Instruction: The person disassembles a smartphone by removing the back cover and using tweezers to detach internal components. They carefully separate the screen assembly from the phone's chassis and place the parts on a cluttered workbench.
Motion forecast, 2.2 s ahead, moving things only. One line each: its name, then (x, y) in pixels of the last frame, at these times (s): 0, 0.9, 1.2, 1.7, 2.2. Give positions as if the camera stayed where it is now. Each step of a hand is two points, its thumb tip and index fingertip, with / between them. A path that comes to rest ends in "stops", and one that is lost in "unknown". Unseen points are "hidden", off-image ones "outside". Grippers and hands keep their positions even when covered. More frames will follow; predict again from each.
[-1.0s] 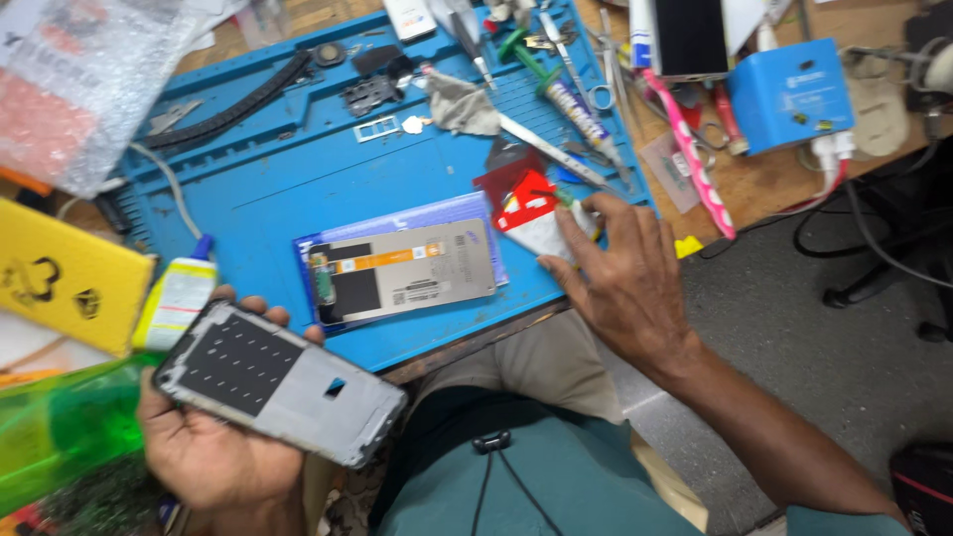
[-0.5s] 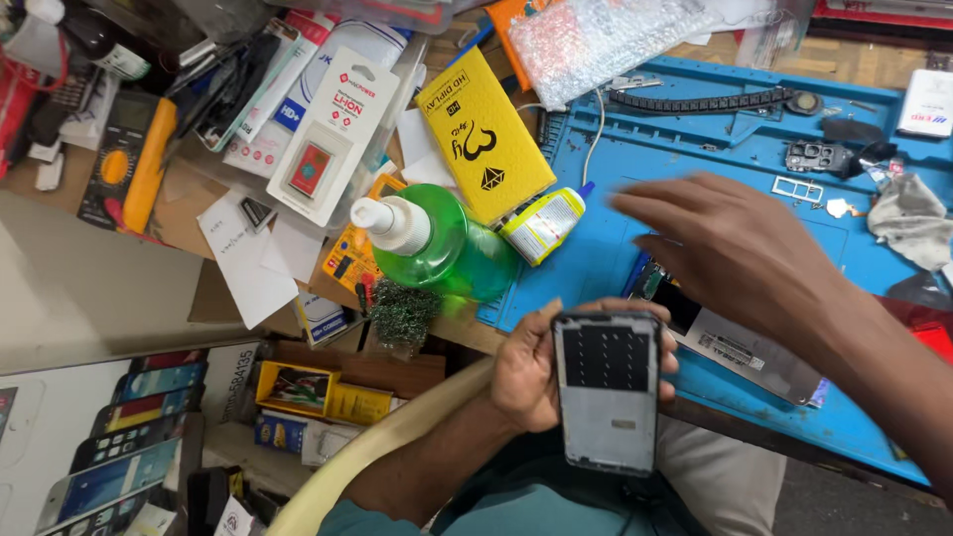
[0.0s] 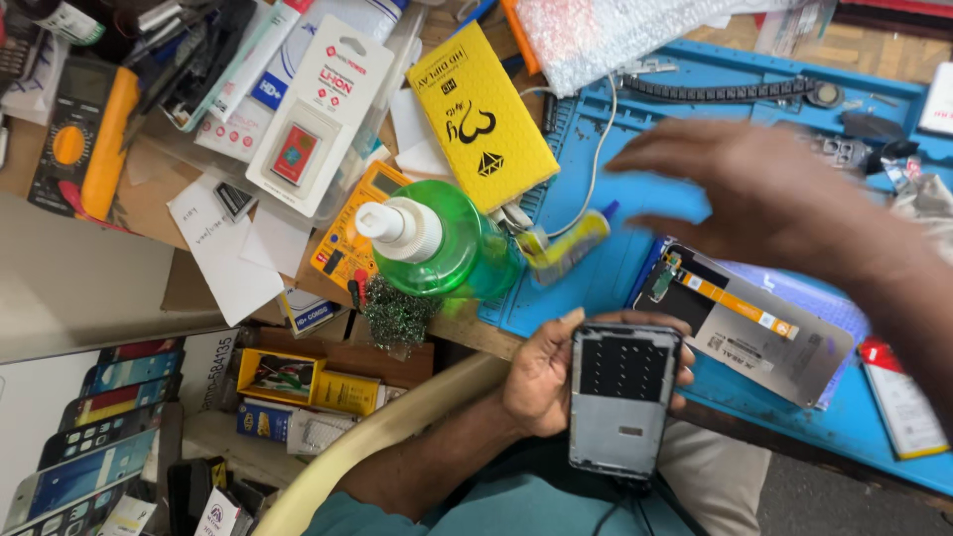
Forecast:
smartphone chassis with grey and black inner plate: (621, 399) (600, 360) (600, 361) (599, 361) (592, 347)
yellow glue tube with blue cap: (570, 246) (643, 192) (629, 225) stops
left hand: (571, 303)/(666, 336) (529, 276)/(607, 268) (527, 277)/(605, 267) (522, 274)/(605, 268) (515, 273)/(602, 283)
right hand: (633, 223)/(609, 166) (676, 231)/(679, 224) (666, 290)/(670, 283) (735, 269)/(730, 241) (754, 366)/(762, 345)

